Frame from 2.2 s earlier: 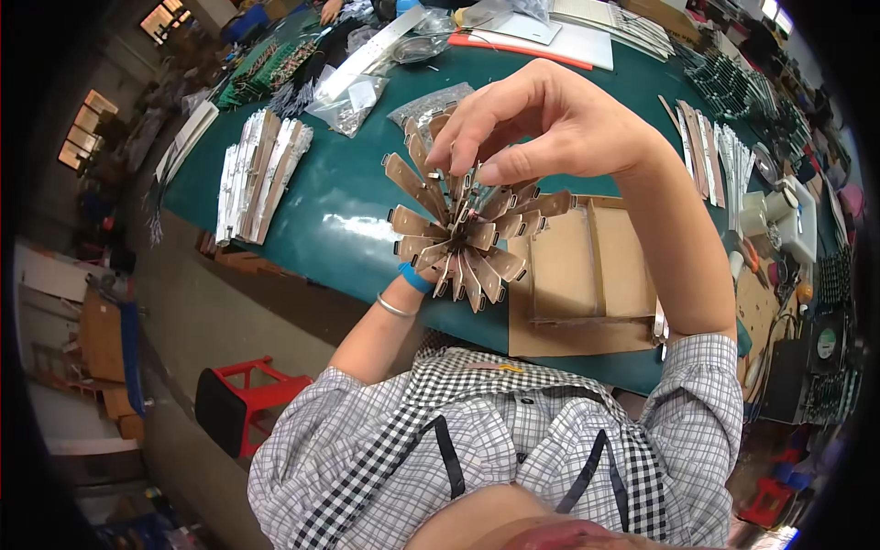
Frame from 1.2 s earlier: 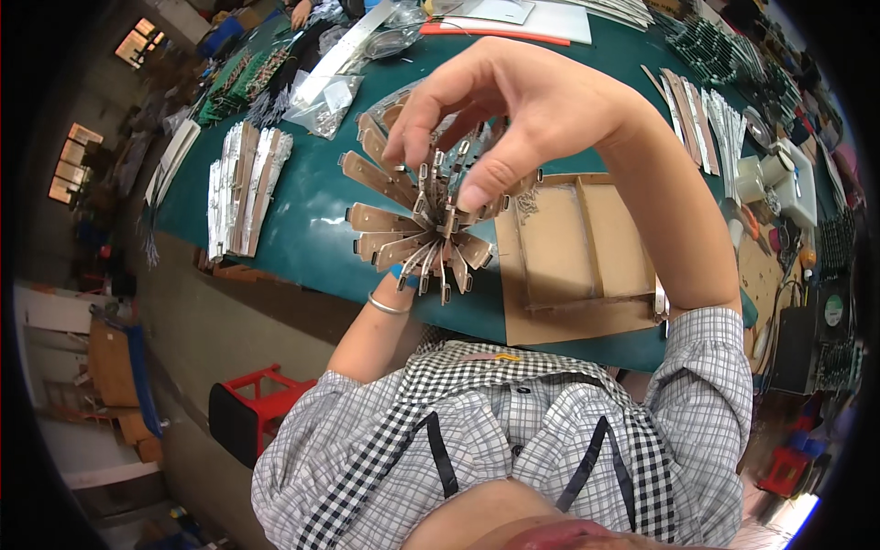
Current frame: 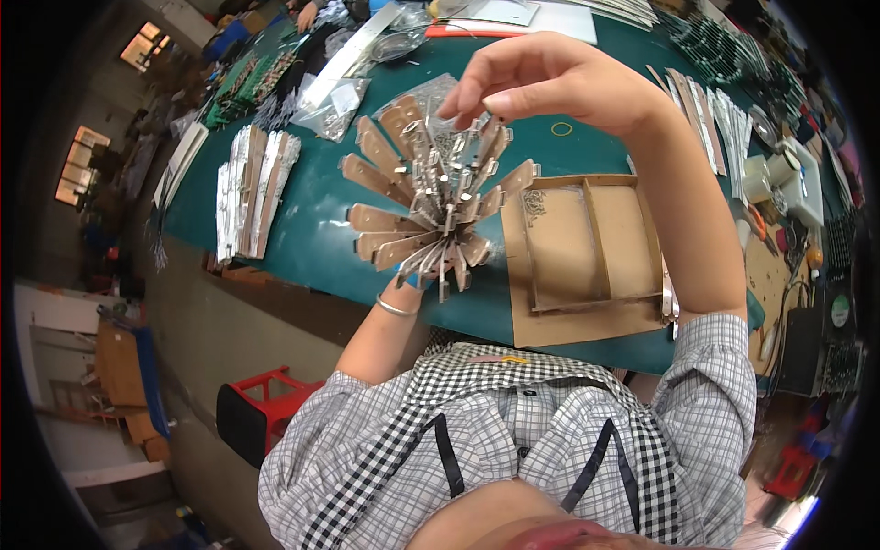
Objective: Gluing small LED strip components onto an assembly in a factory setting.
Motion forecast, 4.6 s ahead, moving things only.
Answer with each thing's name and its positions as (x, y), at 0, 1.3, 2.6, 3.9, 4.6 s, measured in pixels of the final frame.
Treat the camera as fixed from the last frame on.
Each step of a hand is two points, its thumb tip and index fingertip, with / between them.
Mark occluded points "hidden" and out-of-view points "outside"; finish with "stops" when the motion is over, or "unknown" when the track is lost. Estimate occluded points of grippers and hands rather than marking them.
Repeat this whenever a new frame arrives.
bundle of LED strips: (433, 199) (432, 206) (320, 158) (509, 103) (509, 103)
pile of tan and white LED strips: (668, 300) (668, 300) (668, 300) (677, 249) (672, 258)
left hand: (466, 237)/(460, 215) (483, 241)/(467, 188) (285, 215)/(281, 203) (626, 157)/(678, 178) (635, 175)/(668, 187)
right hand: (490, 114)/(462, 109) (491, 321)/(479, 268) (699, 319)/(711, 300) (685, 214)/(682, 211) (680, 208)/(677, 206)

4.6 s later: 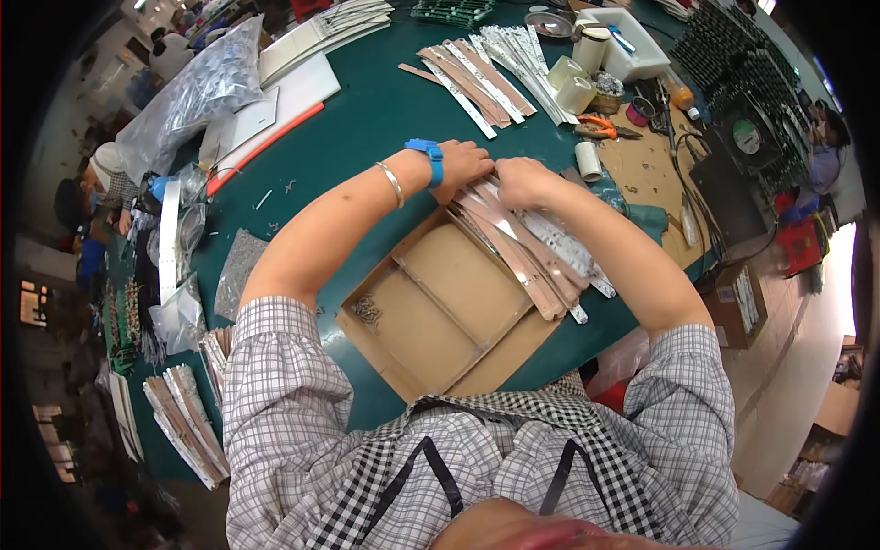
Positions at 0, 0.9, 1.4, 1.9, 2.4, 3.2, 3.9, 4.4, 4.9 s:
bundle of LED strips: (216, 357) (216, 357) (216, 357) (216, 357) (216, 357) (216, 357) (223, 395) stops
pile of tan and white LED strips: (529, 245) (544, 262) (531, 253) (535, 240) stops
white LED strip: hidden hidden hidden (461, 240) (433, 298) (428, 317) stops
left hand: (446, 191)/(486, 173) (466, 210)/(490, 194) (464, 193)/(509, 186) (351, 303)/(354, 295) (375, 306)/(373, 304) (343, 317)/(335, 306) (239, 362)/(210, 366) (242, 354)/(208, 350) (385, 305)/(383, 300)
right hand: (508, 187)/(506, 184) (555, 385)/(543, 365) (577, 289)/(583, 273) (538, 311)/(542, 297) (478, 355)/(480, 341) (508, 356)/(505, 317) (529, 327)/(522, 303) (675, 246)/(683, 230) (657, 237)/(674, 226)

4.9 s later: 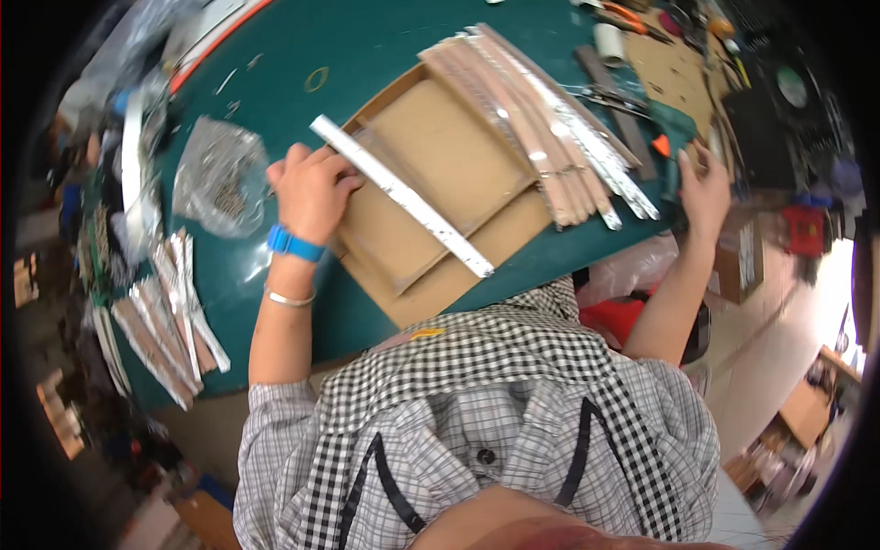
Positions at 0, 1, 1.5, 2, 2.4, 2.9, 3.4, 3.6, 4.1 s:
green soldering gun: (674, 131) (813, 239) (791, 185) (690, 136) (656, 131) (518, 142) (506, 151) (485, 171) (522, 181)
left hand: (352, 179)/(350, 172) (333, 183)/(333, 181) (327, 169)/(326, 163) (335, 172)/(336, 173) (356, 176)/(355, 166) (427, 237)/(423, 227) (449, 243)/(442, 229) (437, 248)/(435, 235) (383, 190)/(381, 182)
right hand: (681, 152)/(700, 148) (764, 244)/(780, 223) (731, 212)/(753, 169) (646, 205)/(665, 151) (602, 211)/(622, 147) (469, 220)/(476, 179) (461, 224)/(468, 199) (456, 235)/(464, 207) (491, 241)/(497, 202)

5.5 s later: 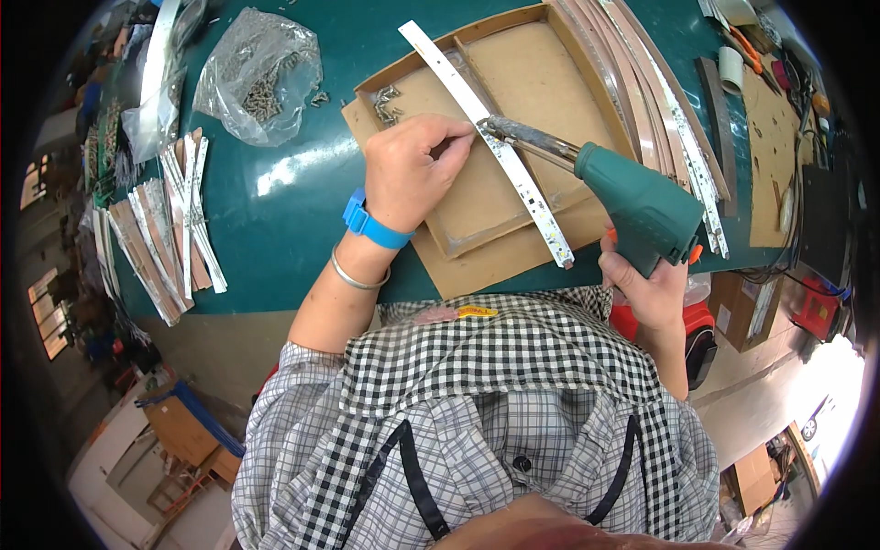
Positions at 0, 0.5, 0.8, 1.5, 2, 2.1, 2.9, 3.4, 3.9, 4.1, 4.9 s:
green soldering gun: (641, 203) (639, 209) (719, 199) (756, 188) (683, 147) (697, 148) (588, 197) (630, 210) (611, 149) stops
white LED strip: (495, 140) (495, 140) (495, 140) (499, 138) (358, 145) (288, 202) (275, 229) stops
white LED strip: hidden hidden hidden hidden (614, 104) (626, 101) (469, 159) (494, 157) stops
left hand: (467, 132)/(464, 125) (465, 133)/(464, 125) (465, 133)/(464, 123) (528, 259)/(564, 236) (464, 305)/(487, 283) (389, 326)/(408, 300) (322, 131)/(320, 128) (334, 81)/(329, 78) (518, 188)/(516, 184) (528, 202)/(518, 191) (484, 199)/(484, 186)
right hand: (599, 260)/(612, 215) (593, 262)/(608, 229) (663, 257)/(672, 184) (685, 209)/(719, 188) (663, 179)/(699, 145) (674, 181)/(707, 154) (543, 245)/(573, 200) (577, 246)/(605, 208) (547, 214)/(567, 176) (548, 215)/(566, 179) (552, 209)/(563, 164)

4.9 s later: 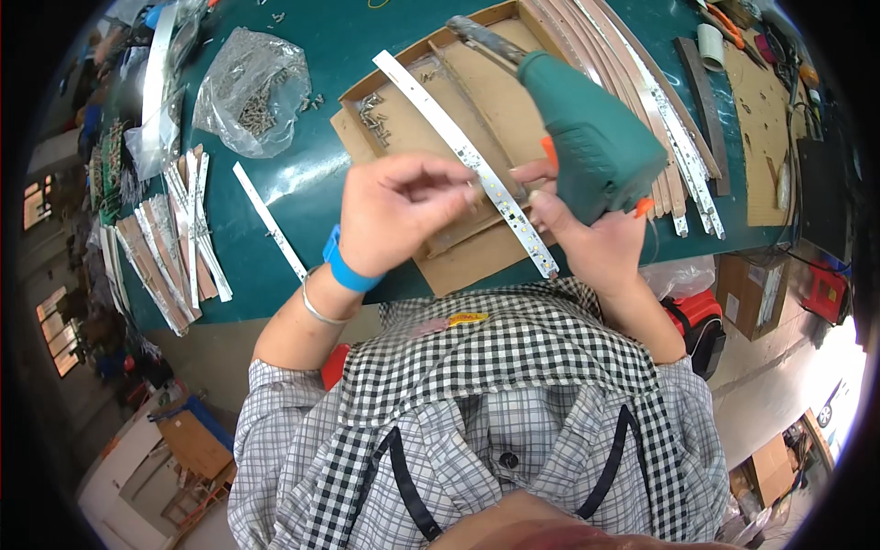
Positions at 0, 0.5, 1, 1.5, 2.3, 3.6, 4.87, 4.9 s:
green soldering gun: (591, 135) (571, 172) (558, 170) (649, 182) (632, 197) (760, 180) (758, 161) (758, 158)
white LED strip: (473, 161) (471, 160) (472, 160) (475, 157) (475, 157) (465, 160) (284, 217) (284, 217)
left hand: (466, 194)/(465, 181) (435, 154)/(441, 141) (445, 158)/(449, 148) (444, 156)/(443, 148) (449, 155)/(444, 148) (491, 246)/(510, 225) (333, 262)/(346, 249) (340, 247)/(353, 233)
right hand: (530, 197)/(540, 153) (533, 234)/(543, 178) (528, 232)/(542, 168) (587, 249)/(600, 184) (597, 266)/(602, 213) (697, 228)/(713, 159) (687, 196)/(722, 150) (687, 191)/(724, 148)

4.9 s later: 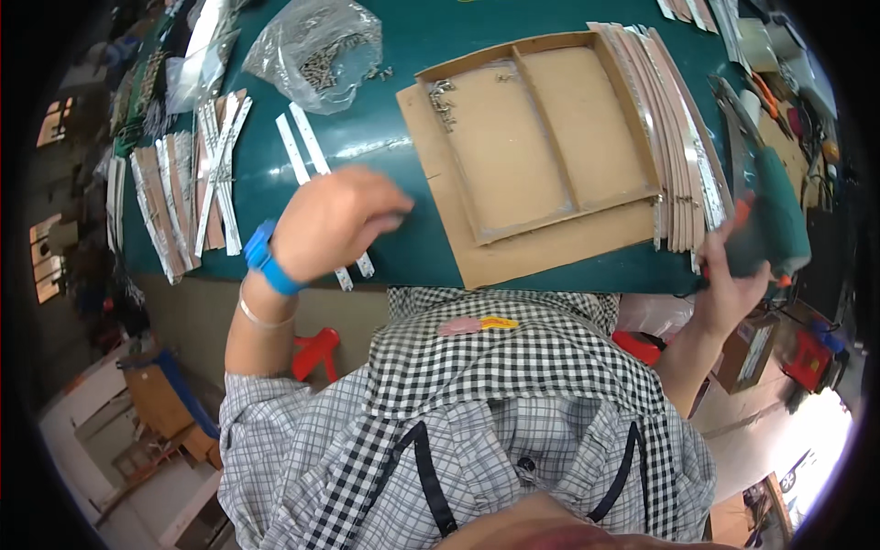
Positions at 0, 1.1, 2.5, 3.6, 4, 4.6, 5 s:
green soldering gun: (774, 214) (725, 170) (620, 221) (637, 219) (679, 224) stops
white LED strip: hidden (682, 149) (548, 144) (546, 154) stops
left hand: (382, 218)/(399, 207) (494, 108)/(504, 103) (518, 137)/(518, 132) (521, 136)/(523, 127) (517, 141)/(519, 132) stops
right hand: (710, 232)/(747, 202) (677, 203)/(721, 179) (587, 250)/(622, 211) (578, 251)/(601, 223) (614, 260)/(628, 230) (631, 282)/(646, 234) (639, 278)/(650, 236)

